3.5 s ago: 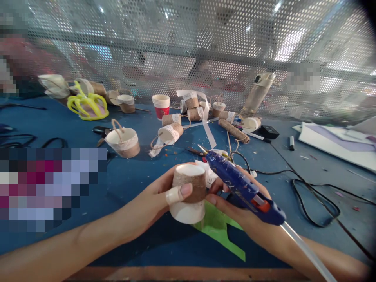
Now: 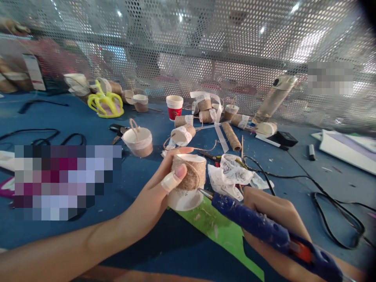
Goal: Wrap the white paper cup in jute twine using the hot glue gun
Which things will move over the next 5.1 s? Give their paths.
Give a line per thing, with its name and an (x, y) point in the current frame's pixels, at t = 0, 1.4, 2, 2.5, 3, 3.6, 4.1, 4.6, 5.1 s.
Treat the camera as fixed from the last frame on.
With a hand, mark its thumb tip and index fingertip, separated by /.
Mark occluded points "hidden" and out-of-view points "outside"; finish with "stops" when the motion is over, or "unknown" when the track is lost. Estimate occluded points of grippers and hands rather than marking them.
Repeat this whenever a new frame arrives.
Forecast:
left hand: (181, 164)/(188, 152) (183, 163)/(193, 157) (177, 155)/(193, 159) (179, 157)/(195, 160) (175, 155)/(192, 158) (178, 155)/(190, 159) (179, 158)/(191, 159) (178, 157)/(193, 160) (184, 161)/(193, 156)

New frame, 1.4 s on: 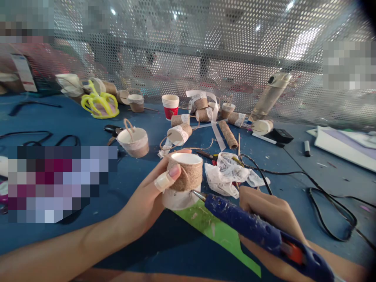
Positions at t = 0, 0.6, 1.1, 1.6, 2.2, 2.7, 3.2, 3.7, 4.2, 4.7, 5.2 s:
white paper cup wrapped in twine: (183, 180) (181, 180) (182, 181) (179, 180) (180, 180) (183, 181) (183, 181) (186, 179) (181, 178) (188, 187) (200, 246)
blue hot glue gun: (261, 233) (261, 227) (261, 231) (261, 227) (263, 229) (264, 233) (265, 233) (262, 234) (262, 222) (267, 196) (265, 229)
jute twine strand: (197, 149) (196, 149) (197, 149) (197, 149) (197, 148) (197, 149) (198, 149) (198, 148) (197, 148) (196, 148) (197, 175)
left hand: (177, 162)/(188, 156) (172, 155)/(189, 158) (173, 156)/(190, 159) (169, 154)/(187, 158) (172, 155)/(185, 158) (173, 157)/(186, 158) (172, 156)/(188, 159) (178, 160)/(188, 156) (171, 152)/(185, 154) (183, 163)/(193, 160) (222, 226)/(227, 219)
right hand: (239, 227)/(260, 228) (236, 222)/(257, 225) (240, 225)/(259, 228) (237, 218)/(257, 224) (236, 223)/(258, 226) (238, 227)/(258, 227) (238, 229)/(259, 229) (239, 229)/(258, 230) (237, 223)/(256, 223) (237, 193)/(253, 204) (229, 222)/(244, 226)

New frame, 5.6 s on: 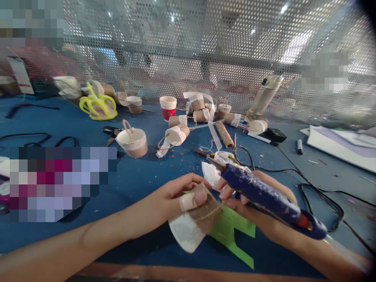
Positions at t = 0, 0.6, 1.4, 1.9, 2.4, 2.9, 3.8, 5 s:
white paper cup wrapped in twine: (195, 219) (189, 184) (193, 187) (198, 191) (200, 195) (193, 193) (201, 190) (200, 225)
blue hot glue gun: (269, 199) (272, 184) (262, 176) (255, 174) (255, 177) (247, 180) (254, 179) (250, 173)
jute twine strand: (213, 211) (216, 190) (219, 190) (219, 193) (221, 192) (213, 192) (221, 192) (212, 202)
left hand: (208, 194)/(212, 191) (192, 164)/(190, 164) (187, 165)/(192, 162) (184, 170)/(195, 164) (187, 176)/(199, 169) (196, 187)/(197, 168) (196, 182)/(201, 164) (208, 195)/(216, 202)
right hand: (227, 207)/(237, 207) (229, 196)/(245, 201) (228, 188)/(244, 198) (222, 188)/(238, 197) (222, 189)/(239, 201) (217, 193)/(228, 198) (221, 191)/(236, 200) (219, 187)/(232, 191)

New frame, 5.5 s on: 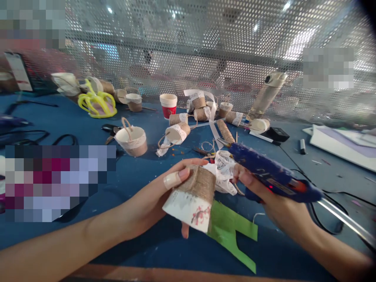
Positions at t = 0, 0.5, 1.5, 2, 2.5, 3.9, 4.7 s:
white paper cup wrapped in twine: (192, 199) (181, 182) (185, 183) (179, 180) (178, 179) (181, 172) (182, 172)
blue hot glue gun: (263, 194) (273, 217) (269, 224) (269, 219) (269, 217) (262, 221) (264, 223)
jute twine strand: (199, 175) (187, 148) (194, 147) (188, 144) (185, 144) (190, 146) (189, 146)
left hand: (190, 170)/(208, 165) (177, 155)/(192, 157) (181, 161)/(191, 157) (175, 156)/(186, 152) (171, 156)/(184, 150) (187, 169)/(183, 155) (178, 165)/(181, 144)

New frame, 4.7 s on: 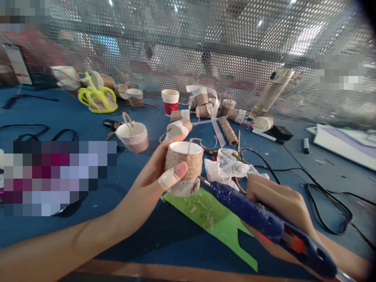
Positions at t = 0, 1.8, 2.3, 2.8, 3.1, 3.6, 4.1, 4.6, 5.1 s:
white paper cup wrapped in twine: (184, 168) (184, 170) (186, 169) (203, 207) (205, 213) (194, 181) (194, 178) (198, 183) (202, 186)
blue hot glue gun: (268, 222) hidden (265, 219) (271, 212) (274, 207) (289, 193) (285, 182) (278, 174) (272, 174)
jute twine strand: (192, 142) (189, 136) (189, 135) (215, 178) (218, 200) (222, 194) (223, 187) (224, 185) (226, 185)
left hand: (181, 162)/(184, 140) (173, 146)/(188, 149) (178, 149)/(191, 147) (205, 189)/(216, 170) (214, 199)/(222, 183) (198, 165)/(189, 164) (201, 168)/(187, 163) (202, 174)/(192, 165) (201, 179)/(196, 167)

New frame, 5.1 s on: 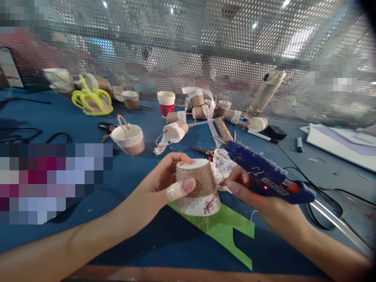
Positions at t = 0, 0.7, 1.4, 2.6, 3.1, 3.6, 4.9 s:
white paper cup wrapped in twine: (197, 187) (201, 191) (204, 195) (189, 196) (193, 221) (178, 180) (177, 179)
blue hot glue gun: (264, 173) (262, 175) (261, 179) (264, 172) (254, 163) hidden (258, 226)
jute twine strand: (221, 186) (223, 189) (225, 194) (219, 187) (225, 190) (192, 150) (193, 150)
left hand: (195, 180)/(191, 168) (196, 187)/(196, 169) (193, 202)/(199, 172) (190, 174)/(207, 171) (198, 186)/(213, 192) (177, 155)/(191, 160) (181, 161)/(187, 160)
right hand: (226, 184)/(245, 193) (225, 186)/(235, 191) (224, 192)/(233, 193) (230, 175)/(239, 175) (226, 171)/(233, 173) unknown

